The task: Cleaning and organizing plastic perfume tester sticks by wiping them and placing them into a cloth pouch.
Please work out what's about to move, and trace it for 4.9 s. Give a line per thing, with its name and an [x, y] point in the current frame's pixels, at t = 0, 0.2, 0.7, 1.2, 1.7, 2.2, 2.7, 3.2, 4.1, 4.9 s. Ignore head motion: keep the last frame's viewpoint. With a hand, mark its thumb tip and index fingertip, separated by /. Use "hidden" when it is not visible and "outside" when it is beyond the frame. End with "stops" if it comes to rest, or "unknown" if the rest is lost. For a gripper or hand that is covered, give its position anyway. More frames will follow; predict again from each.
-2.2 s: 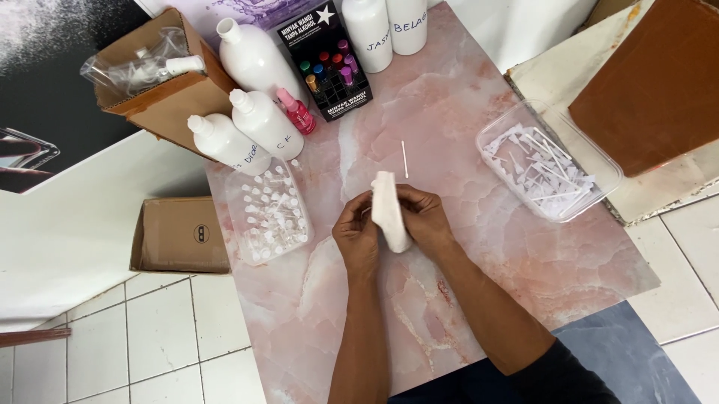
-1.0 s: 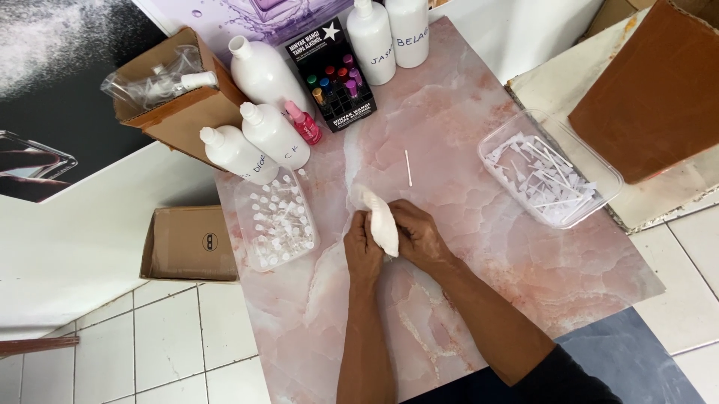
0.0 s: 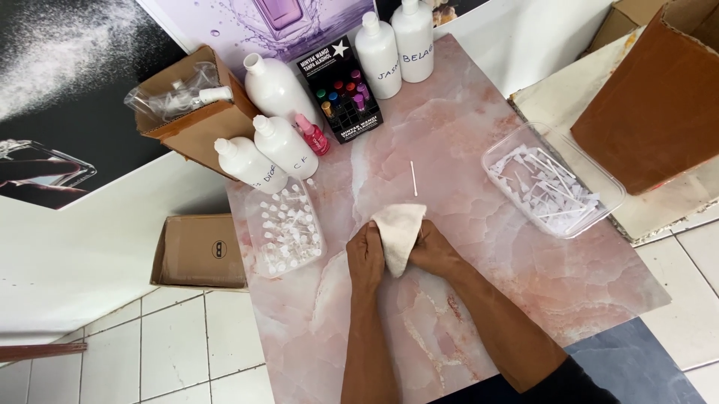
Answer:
cream cloth: [399, 233] [400, 236] [405, 224] [410, 226] [412, 220] [396, 232] [401, 236] [400, 231] [394, 224] [399, 259]
small clear vial: hidden hidden [383, 219] [389, 223] [385, 224] [371, 229] [373, 233] [376, 233] [378, 231] [380, 224]
left hand: [368, 223]/[380, 246] [374, 223]/[384, 248] [384, 225]/[381, 211] [394, 229]/[384, 216] [395, 233]/[393, 218] [378, 227]/[370, 224] [389, 232]/[377, 225] [388, 232]/[378, 224] [385, 230]/[377, 218] [383, 226]/[381, 210]
right hand: [399, 229]/[392, 237] [394, 238]/[388, 245] [402, 232]/[390, 236] [392, 228]/[388, 223] [399, 225]/[397, 226] [383, 240]/[384, 241] [387, 234]/[388, 231] [392, 242]/[391, 247] [391, 230]/[386, 228] [402, 214]/[407, 186]

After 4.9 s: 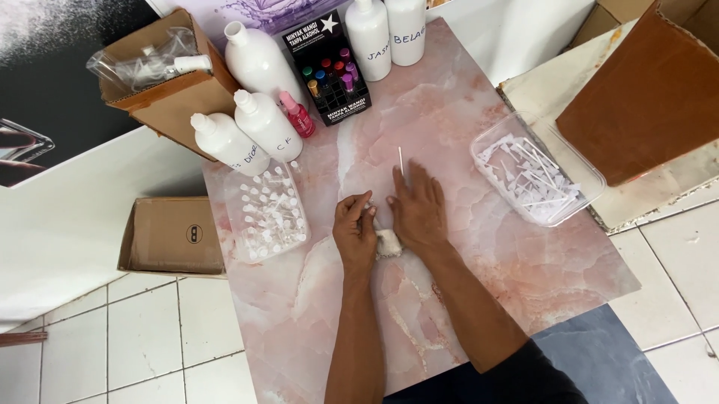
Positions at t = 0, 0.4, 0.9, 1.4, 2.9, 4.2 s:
white cotton swab: [401, 163] [390, 194] [384, 203] [384, 199] [372, 200] [374, 208]
left hand: [371, 209]/[370, 192] [373, 208]/[364, 195] [363, 209]/[362, 194] [365, 207]/[363, 192] [365, 204]/[345, 188] [368, 204]/[359, 197]
right hand: [390, 197]/[396, 169] [406, 197]/[403, 197] [403, 205]/[392, 206] [405, 203]/[393, 203] [388, 204]/[383, 194] [381, 207]/[375, 211]

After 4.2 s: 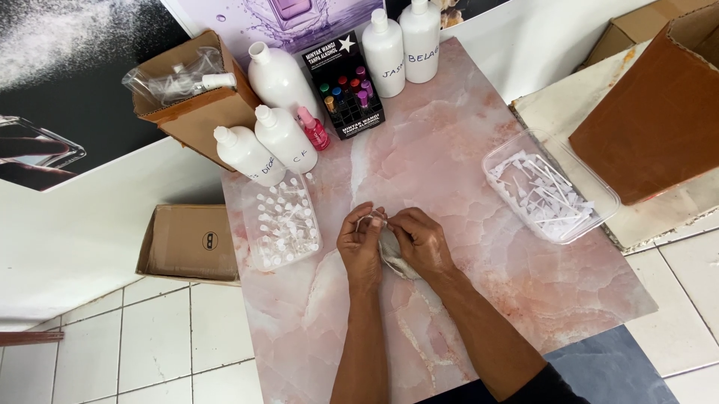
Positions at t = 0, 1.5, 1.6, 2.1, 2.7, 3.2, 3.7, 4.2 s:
left hand: [379, 217]/[370, 210] [374, 219]/[366, 208] [374, 218]/[368, 208] [373, 221]/[358, 211] [381, 223]/[358, 208] [371, 222]/[359, 210] [381, 223]/[370, 209] [361, 224]/[356, 208]

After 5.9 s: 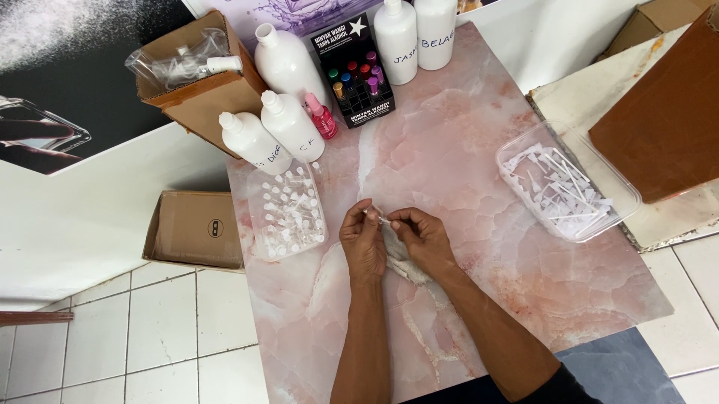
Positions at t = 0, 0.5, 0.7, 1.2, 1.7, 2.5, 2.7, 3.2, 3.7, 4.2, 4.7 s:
white cotton swab: [383, 219] [386, 220] [383, 214] [384, 216] [383, 218] [381, 220] [384, 217] [385, 217] [386, 210] [403, 203] [406, 204]
left hand: [374, 211]/[369, 202] [376, 210]/[368, 200] [372, 209]/[370, 199] [366, 211]/[359, 198] [372, 211]/[371, 199] [357, 211]/[358, 201] [374, 214]/[371, 204] [373, 209]/[371, 199] [372, 208]/[363, 195] [394, 215]/[386, 201] [381, 205]/[386, 208]
right hand: [394, 223]/[387, 219] [388, 224]/[386, 221] [391, 227]/[387, 219] [396, 223]/[390, 223] [390, 223]/[386, 222] [391, 224]/[386, 223] [392, 221]/[386, 219] [390, 220]/[386, 219] [394, 217]/[392, 213] [413, 198]/[411, 196] [407, 202]/[413, 204]

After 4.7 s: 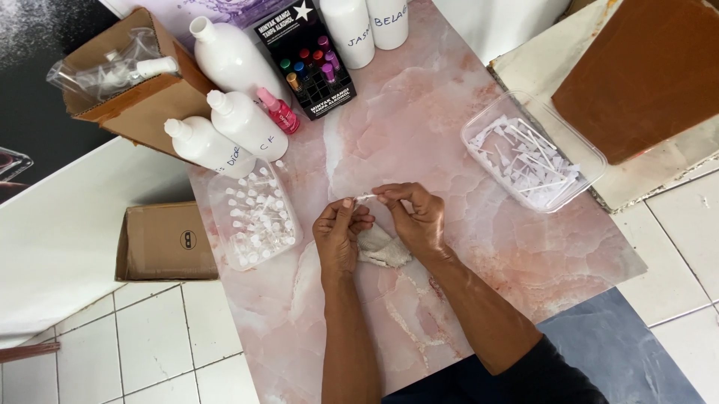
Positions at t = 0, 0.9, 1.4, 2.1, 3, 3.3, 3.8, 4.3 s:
cream cloth: [382, 248] [382, 248] [382, 248] [359, 231] [365, 216] [360, 225] [385, 245] [385, 245]
white cotton swab: [372, 196] [389, 191] [396, 187] stops
small clear vial: [355, 202] [375, 210] [371, 201] [325, 223] [353, 221] [339, 220] [366, 204] [372, 196]
left hand: [349, 200]/[355, 202] [385, 214]/[378, 199] [380, 204]/[368, 193] [335, 224]/[318, 211] [361, 222]/[347, 211] [350, 215]/[333, 207] [373, 205]/[362, 195] [378, 197]/[369, 186]
right hand: [373, 194]/[379, 196] [390, 180]/[396, 178] [392, 185]/[396, 185] [372, 241]/[367, 237] [375, 228]/[366, 226] [364, 254]/[361, 236] [385, 222]/[384, 212] [383, 221]/[382, 215]

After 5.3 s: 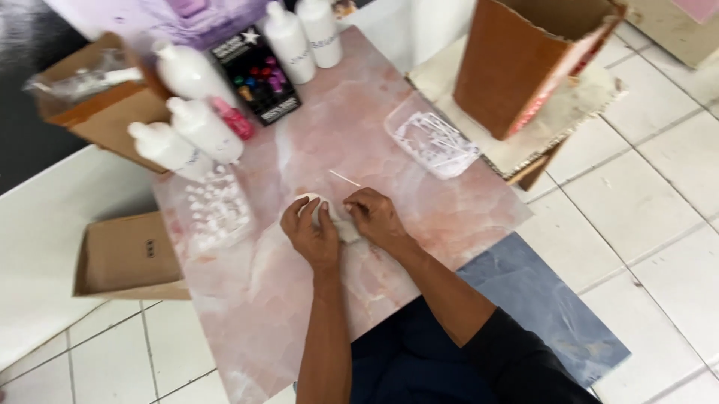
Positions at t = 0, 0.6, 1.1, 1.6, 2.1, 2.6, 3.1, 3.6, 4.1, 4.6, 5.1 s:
left hand: [326, 203]/[319, 200] [413, 144]/[414, 145] [415, 143]/[418, 141] [382, 142]/[386, 139] [289, 171]/[292, 163] [316, 173]/[307, 164] [326, 176]/[311, 167] [323, 173]/[314, 170] [321, 174]/[314, 170] [320, 176]/[315, 170] [323, 181]/[316, 170]
right hand: [347, 204]/[345, 203] [436, 132]/[430, 127] [424, 152]/[432, 149] [417, 113]/[412, 111] [322, 148]/[312, 142] [323, 153]/[318, 144] [314, 160]/[311, 155] [313, 159]/[309, 156] [312, 162]/[308, 161] [311, 164]/[304, 165] [310, 170]/[306, 169]

